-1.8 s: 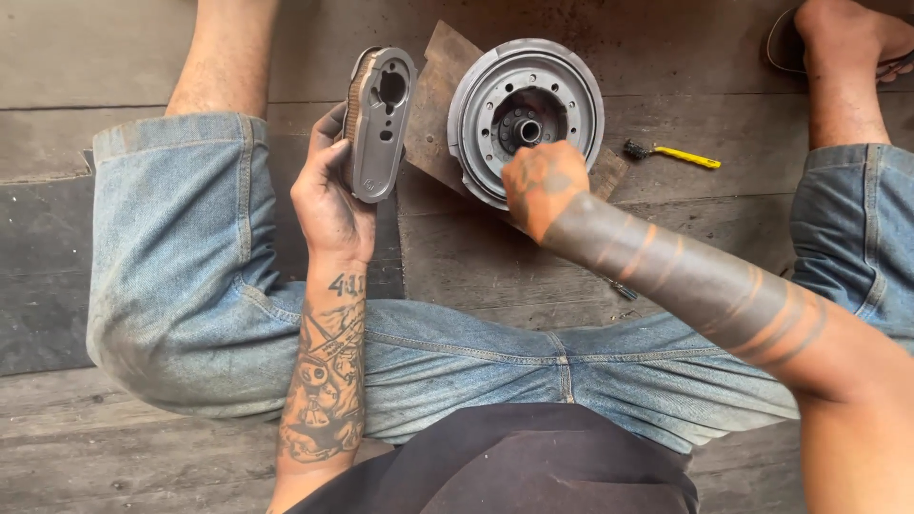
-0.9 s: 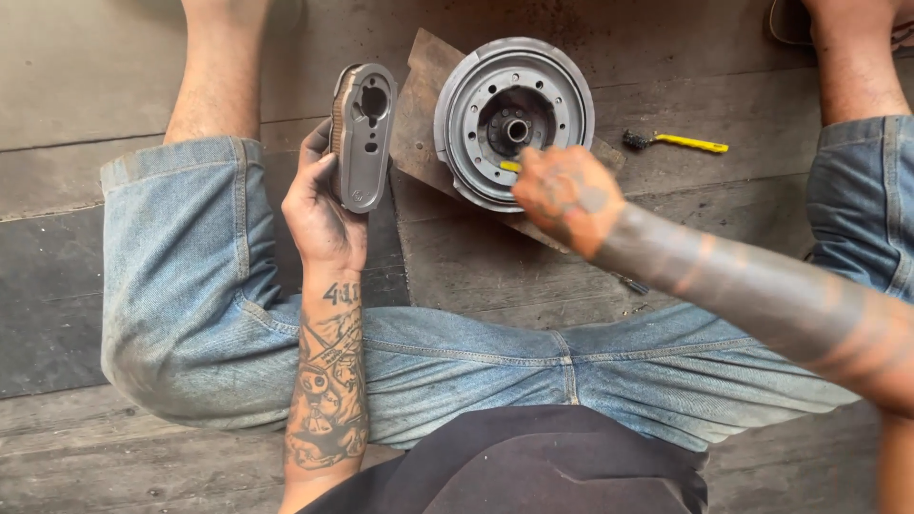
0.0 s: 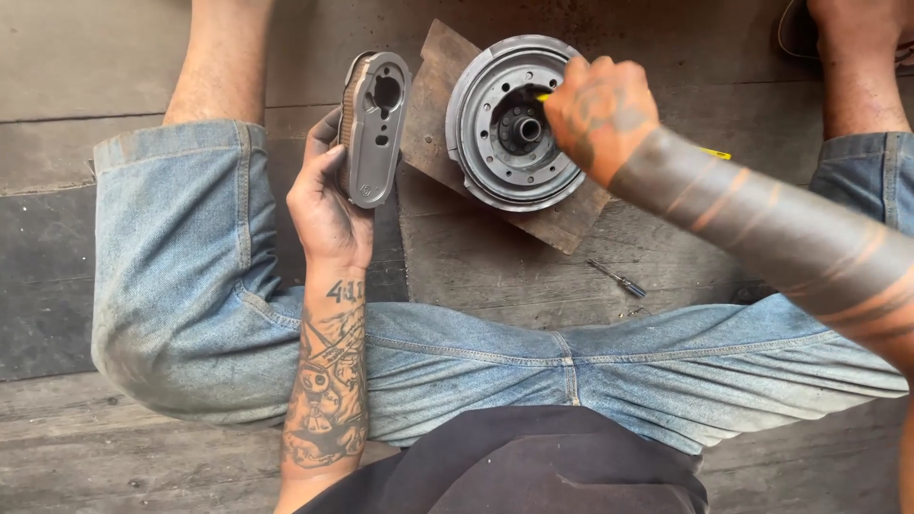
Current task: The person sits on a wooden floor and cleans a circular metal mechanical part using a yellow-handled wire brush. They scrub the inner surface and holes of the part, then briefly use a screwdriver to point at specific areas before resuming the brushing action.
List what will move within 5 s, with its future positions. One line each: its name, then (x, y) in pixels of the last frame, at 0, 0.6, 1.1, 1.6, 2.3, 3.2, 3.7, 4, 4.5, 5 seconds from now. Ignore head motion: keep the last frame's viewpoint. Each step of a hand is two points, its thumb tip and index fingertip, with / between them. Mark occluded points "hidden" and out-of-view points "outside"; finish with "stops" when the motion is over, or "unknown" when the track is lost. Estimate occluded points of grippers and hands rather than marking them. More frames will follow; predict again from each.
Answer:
yellow-handled wire brush: (550, 100) (561, 95) (574, 89) (548, 140) hidden (561, 145) (552, 97) (557, 82) (567, 90) (553, 103)
right hand: (578, 106)/(582, 116) (580, 109)/(581, 114) (610, 84)/(579, 93) (532, 169)/(564, 180) (513, 135)/(516, 144) (575, 149)/(591, 173) (572, 133)/(559, 107) (578, 117)/(566, 72) (582, 120)/(564, 86) (567, 139)/(547, 104)

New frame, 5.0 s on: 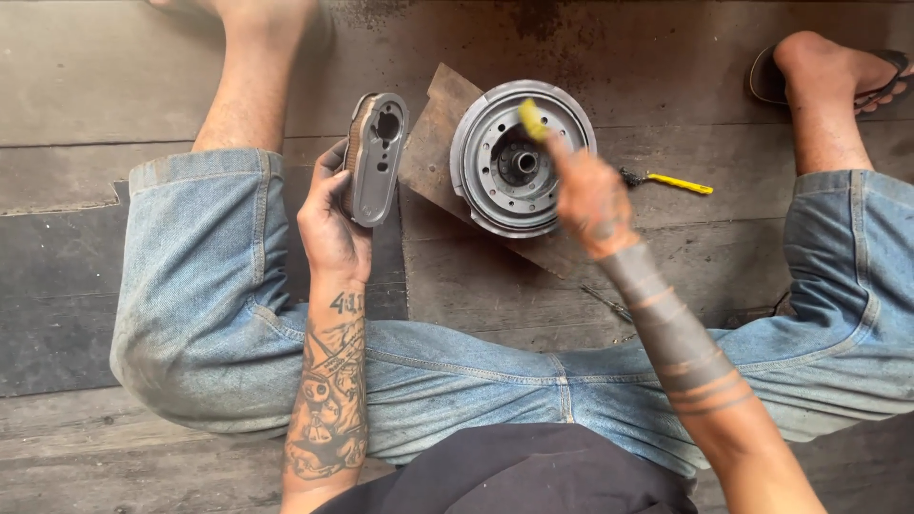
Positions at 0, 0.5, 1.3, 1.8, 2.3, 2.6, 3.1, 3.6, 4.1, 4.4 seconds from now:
oval metal air filter: (376, 158) (376, 160) (371, 158) (389, 157) (404, 161) (413, 160) (426, 151) stops
yellow-handled wire brush: (548, 140) (509, 175) (626, 108) (637, 254) stops
small dark-handled screwdriver: (611, 304) (611, 304) (611, 304) (611, 304) (618, 304) (607, 295) (633, 226) (505, 127) stops
left hand: (345, 172)/(349, 140) (345, 172)/(352, 140) (340, 173)/(346, 144) (361, 167)/(367, 143) (384, 161)/(386, 155) (395, 162)/(396, 153) (418, 159)/(400, 141) (501, 183)/(483, 128) (495, 187)/(487, 136) unknown
right hand: (562, 172)/(543, 141) (547, 182)/(515, 158) (640, 138)/(633, 97) (640, 263)/(646, 253) (616, 308)/(623, 303) (605, 294)/(608, 294) (633, 250)/(629, 266) (526, 177)/(515, 140) (528, 170)/(510, 143) (527, 174)/(508, 145)

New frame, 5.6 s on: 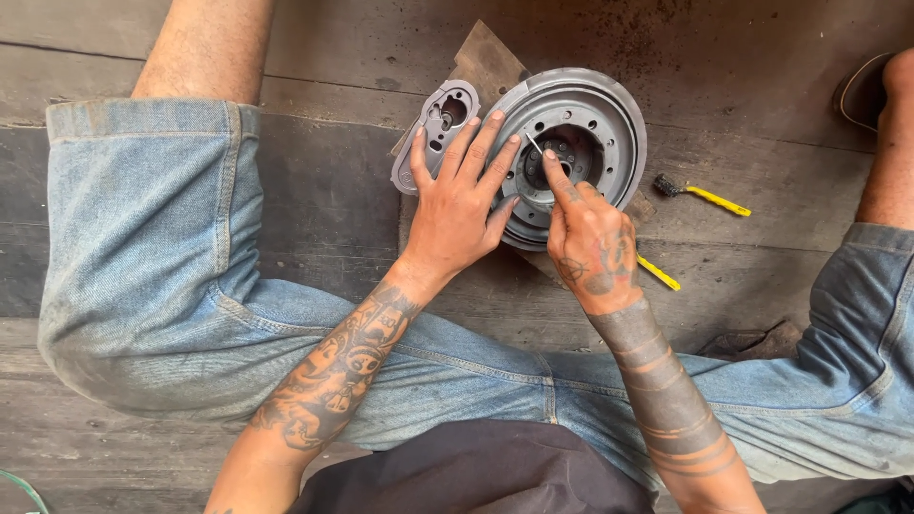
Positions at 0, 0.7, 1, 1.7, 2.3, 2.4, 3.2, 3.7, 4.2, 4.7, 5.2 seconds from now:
small dark-handled screwdriver: (547, 157) (545, 158) (541, 150) (543, 154) (541, 157) (549, 154) (548, 154) (549, 150) (550, 148) (566, 148) (578, 145)
right hand: (559, 195)/(542, 153) (559, 194)/(541, 150) (552, 192)/(537, 148) (556, 188)/(543, 146) (555, 190)/(541, 151) (556, 191)/(543, 153) (557, 189)/(544, 150) (557, 185)/(545, 146) (565, 178)/(552, 139) (580, 169)/(559, 135) (582, 148)/(562, 121)

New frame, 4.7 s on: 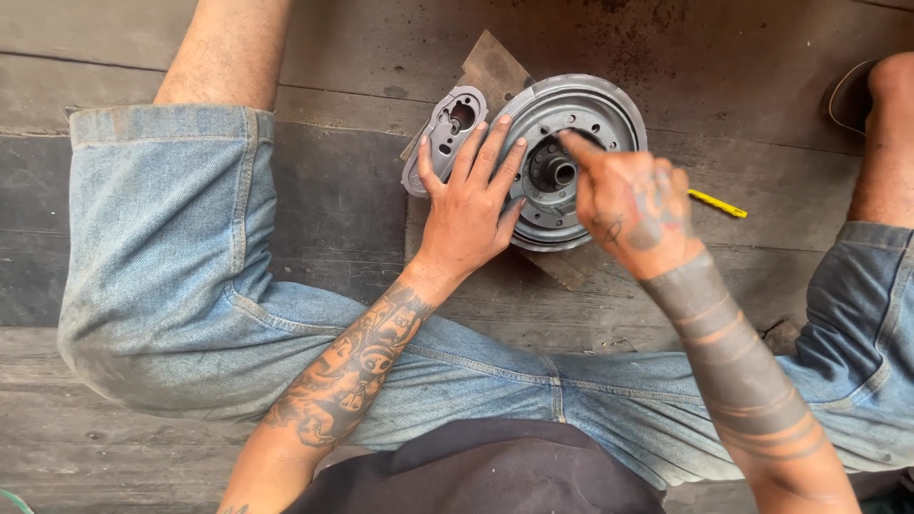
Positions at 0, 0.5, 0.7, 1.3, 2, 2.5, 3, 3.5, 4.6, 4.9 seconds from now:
yellow-handled wire brush: (648, 267) (648, 267) (648, 267) (648, 267) (648, 267) (648, 267) (648, 267) (648, 267) (625, 247) (634, 238)
small dark-handled screwdriver: (571, 150) (581, 146) (581, 143) (568, 133) (562, 129) (558, 149) (677, 203) (685, 281) (627, 300) (627, 300)
left hand: (519, 201)/(524, 144) (522, 201)/(525, 143) (524, 201)/(525, 141) (519, 202)/(523, 142) (516, 199)/(522, 140) (518, 199)/(521, 143) (522, 201)/(520, 139) (544, 182)/(524, 120) (525, 252)/(500, 256) (527, 255)/(521, 221)
right hand: (585, 170)/(564, 138) (589, 149)/(568, 124) (602, 148)/(573, 121) (590, 131)/(589, 151) (581, 130)/(581, 149) (571, 137)/(571, 157) (687, 217)/(671, 189) (687, 283)/(671, 265) (634, 257)/(649, 236) (638, 260)/(647, 240)

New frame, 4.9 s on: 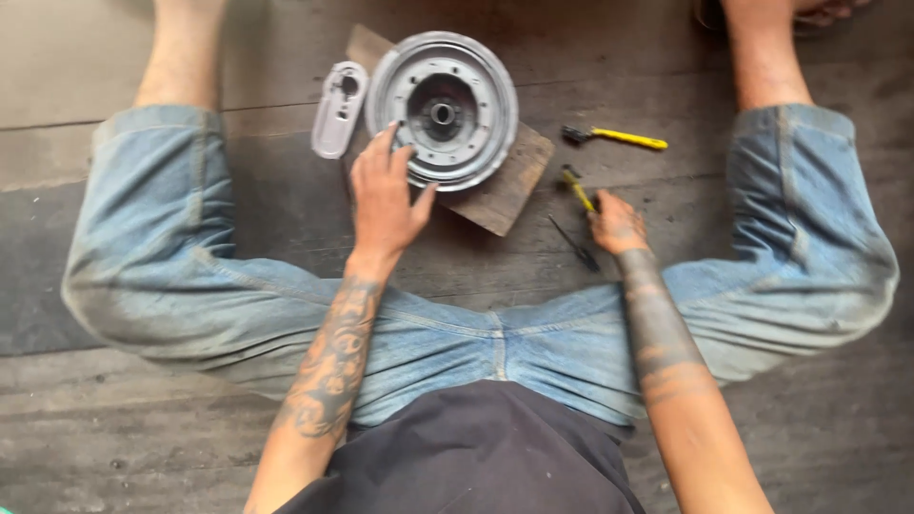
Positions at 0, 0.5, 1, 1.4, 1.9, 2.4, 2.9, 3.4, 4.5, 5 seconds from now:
yellow-handled wire brush: (586, 200) (528, 140) (529, 104) (494, 50) (565, 149) (522, 234) (518, 147) (515, 109) (464, 23) (414, 69)
left hand: (435, 191)/(412, 153) (462, 182)/(407, 103) (459, 181)/(404, 105) (460, 184)/(408, 109) (460, 183)/(410, 112) (460, 181)/(408, 115) (462, 180)/(408, 112) (464, 180)/(409, 111) (438, 189)/(399, 141) (399, 174)/(388, 155)
right hand: (593, 219)/(598, 199) (535, 158)/(533, 138) (545, 122)/(526, 120) (535, 85)/(503, 44) (578, 187)/(558, 149) (540, 259)/(522, 224) (526, 191)/(523, 141) (525, 160)/(521, 110) (485, 16)/(458, 19) (434, 43)/(414, 65)

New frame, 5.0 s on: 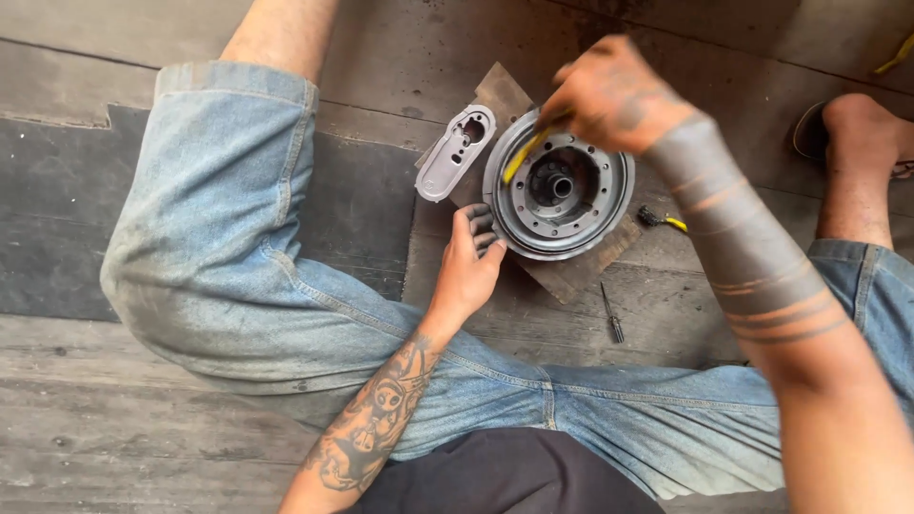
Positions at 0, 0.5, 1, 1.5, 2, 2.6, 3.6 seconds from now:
round finned metal flywheel: (560, 183) (560, 183) (560, 183) (560, 183) (560, 183) (561, 189) (612, 220)
yellow-handled wire brush: (543, 136) (646, 169) (557, 227) (576, 265) (766, 273) (619, 126) (700, 264)
left hand: (500, 241)/(486, 212) (499, 239)/(481, 209) (461, 233)/(460, 206) (463, 220)/(469, 211) (476, 231)/(486, 220) (504, 244)/(480, 210) (547, 228)/(545, 199)
right hand: (577, 119)/(544, 131) (662, 192)/(650, 173) (564, 247)/(557, 221) (594, 289)/(582, 266) (765, 283)/(761, 259) (601, 132)/(615, 153) (683, 260)/(696, 253)

